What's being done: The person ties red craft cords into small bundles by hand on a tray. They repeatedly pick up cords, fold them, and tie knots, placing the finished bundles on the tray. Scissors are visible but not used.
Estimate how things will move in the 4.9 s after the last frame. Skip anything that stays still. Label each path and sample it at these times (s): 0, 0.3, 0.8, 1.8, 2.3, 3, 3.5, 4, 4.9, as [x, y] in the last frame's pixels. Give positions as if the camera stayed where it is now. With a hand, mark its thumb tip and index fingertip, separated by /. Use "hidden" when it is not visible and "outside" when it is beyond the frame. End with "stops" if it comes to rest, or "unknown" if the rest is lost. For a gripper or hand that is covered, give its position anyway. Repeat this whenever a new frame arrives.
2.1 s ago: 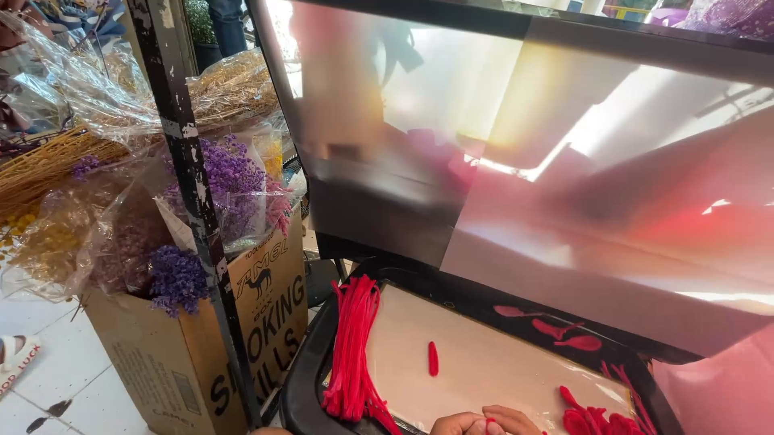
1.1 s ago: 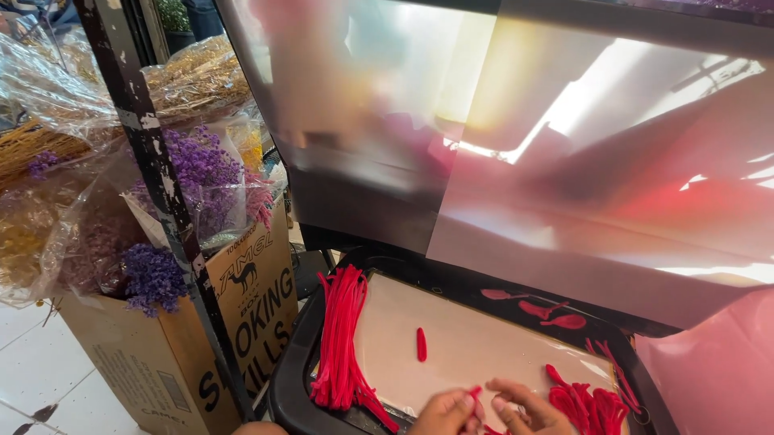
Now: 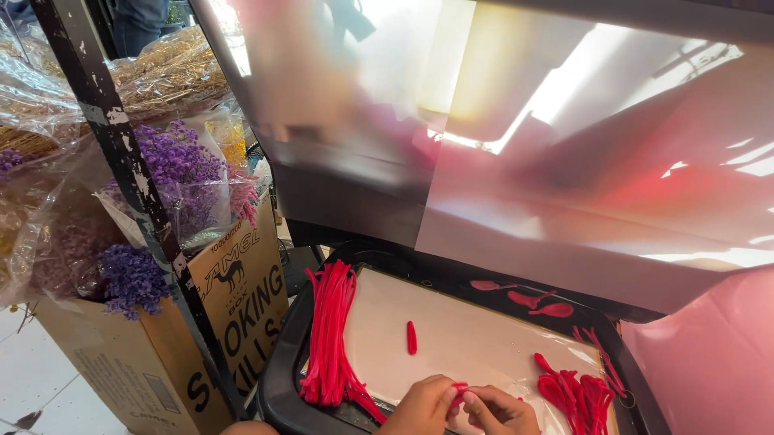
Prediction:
long red pipe cleaner: [460, 388] [430, 393] [453, 387] [426, 412] [431, 404] [445, 404] [454, 424] [457, 434] [455, 433]
left hand: [454, 385]/[464, 398] [410, 349]/[420, 361] [456, 386]/[460, 388] [398, 347]/[402, 382] [391, 335]/[410, 368] [449, 371]/[468, 404] [468, 401]/[461, 431] [470, 418]/outside [472, 408]/outside
right hand: [467, 396]/[462, 392] [447, 429]/[456, 433] [475, 403]/[475, 402] unknown

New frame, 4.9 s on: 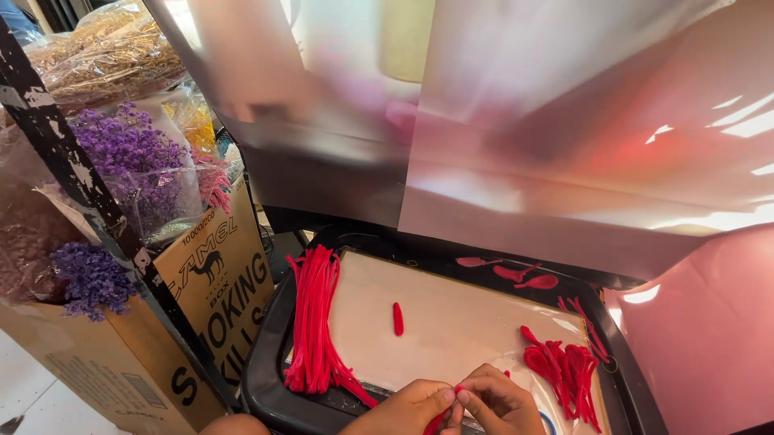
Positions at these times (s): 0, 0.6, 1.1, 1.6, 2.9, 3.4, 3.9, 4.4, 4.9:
long red pipe cleaner: [443, 413] [478, 382] [500, 375] [543, 353] [478, 379] [459, 393] [374, 330] [407, 354] [452, 399]
short folded red pipe cleaner: [398, 319] [398, 319] [398, 319] [398, 319] [398, 319] [398, 319] [394, 321] [418, 325] [463, 366]
left hand: [459, 388]/[462, 415] [471, 397]/[469, 424] [478, 398]/outside [469, 404]/[473, 420] [461, 423]/[469, 432] [465, 403]/[464, 422] [370, 319]/[381, 323] [404, 339]/[417, 339] [453, 383]/[466, 382]
right hand: [461, 397]/[455, 392] [493, 365]/[489, 362] [531, 347]/[522, 343] [562, 336]/[554, 332] [496, 348]/[491, 349] [457, 358]/[458, 370] [399, 321]/[414, 322] [428, 337]/[422, 341] [474, 386]/[467, 390]

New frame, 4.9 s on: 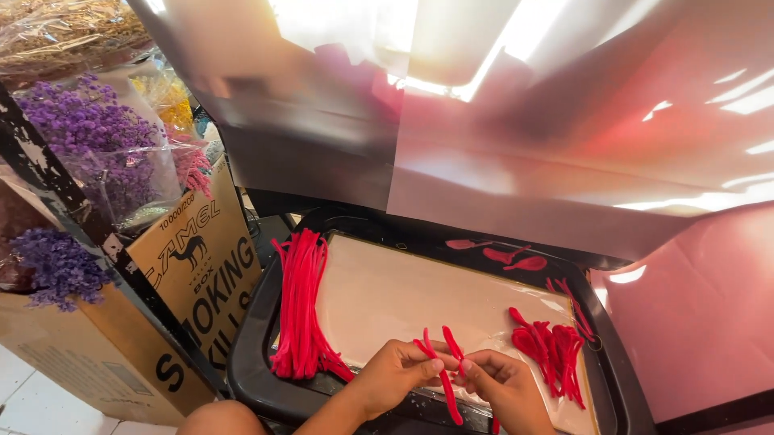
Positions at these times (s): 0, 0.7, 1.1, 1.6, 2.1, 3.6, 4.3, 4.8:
left hand: [444, 363]/[457, 361] [443, 362]/[456, 360] [438, 355]/[450, 359] [436, 355]/[448, 357] [435, 356]/[448, 353] [433, 354]/[443, 353] [436, 356]/[442, 351] [451, 374]/[457, 367]
right hand: [464, 364]/[457, 368] [464, 367]/[459, 364] [462, 359]/[461, 366] [460, 360]/[455, 358] [452, 365]/[451, 370] [466, 397]/[468, 403] [465, 390]/[472, 397] [458, 389]/[467, 398]

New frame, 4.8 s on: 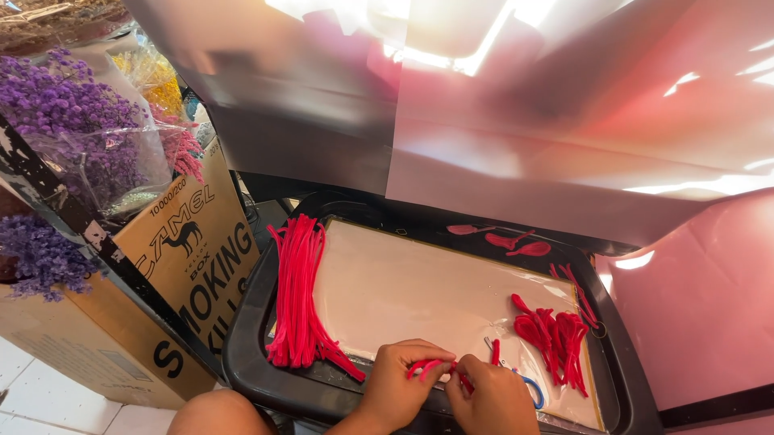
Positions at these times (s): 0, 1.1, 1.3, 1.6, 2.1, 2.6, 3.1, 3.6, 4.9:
long red pipe cleaner: [443, 365] [426, 345] [426, 344] [419, 339] [423, 327] [415, 328] [409, 336] [418, 354] [441, 358]
left hand: [450, 365]/[457, 359] [427, 340]/[431, 334] [423, 334]/[426, 329] [415, 328]/[417, 320] [435, 341]/[441, 333] [424, 336]/[427, 324] [419, 349]/[406, 346] [425, 357]/[413, 355] [439, 354]/[442, 362]
right hand: [458, 379]/[467, 389] [450, 372]/[427, 352] [450, 360]/[424, 387] [435, 368]/[444, 404] [453, 355]/[457, 387] [451, 352]/[434, 379] [481, 370]/[481, 371] [465, 360]/[466, 372] [446, 368]/[440, 358]

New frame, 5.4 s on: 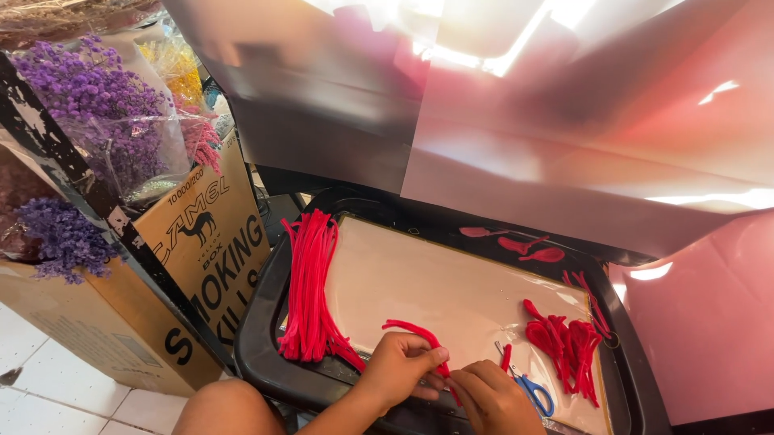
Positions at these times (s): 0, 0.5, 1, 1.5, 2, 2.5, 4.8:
long red pipe cleaner: [438, 353] [432, 345] [417, 334] [410, 337] [436, 346] [431, 354] [445, 364]
left hand: [449, 351]/[443, 365] [444, 348]/[436, 366] [427, 327]/[427, 352] [371, 281]/[383, 282] [455, 367]/[463, 363] [449, 364]/[445, 375] [456, 375]/[454, 379]
right hand: [454, 384]/[451, 375] [443, 374]/[433, 375] [434, 381]/[446, 400] [445, 383]/[441, 429] [459, 382]/[462, 417] [457, 381]/[454, 373] [456, 376]/[465, 398]

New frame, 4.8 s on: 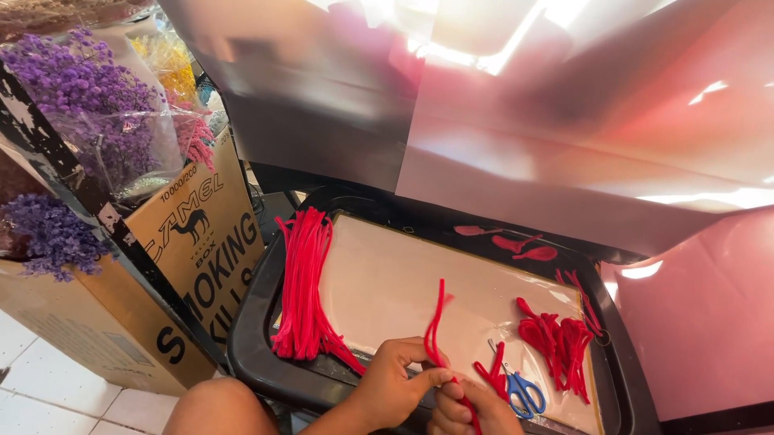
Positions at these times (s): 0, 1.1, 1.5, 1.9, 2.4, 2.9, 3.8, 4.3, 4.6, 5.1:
long red pipe cleaner: [440, 360] [442, 373] [445, 369] [441, 368] [446, 372] [442, 369] [442, 375] stops
left hand: [451, 371]/[449, 375] [446, 370]/[448, 369] [452, 379]/[447, 363] [445, 374]/[441, 360] [447, 388]/[447, 376] [444, 381]/[443, 371] [444, 389]/[440, 383] [439, 383]/[439, 381] [436, 379]/[439, 379] [438, 393]/[440, 384]
right hand: [451, 372]/[460, 394] [449, 377]/[448, 377] [446, 380]/[446, 367] [445, 382]/[443, 386] [446, 387]/[445, 389] [445, 390]/[442, 395] [445, 389]/[439, 390] [444, 386]/[447, 392] stops

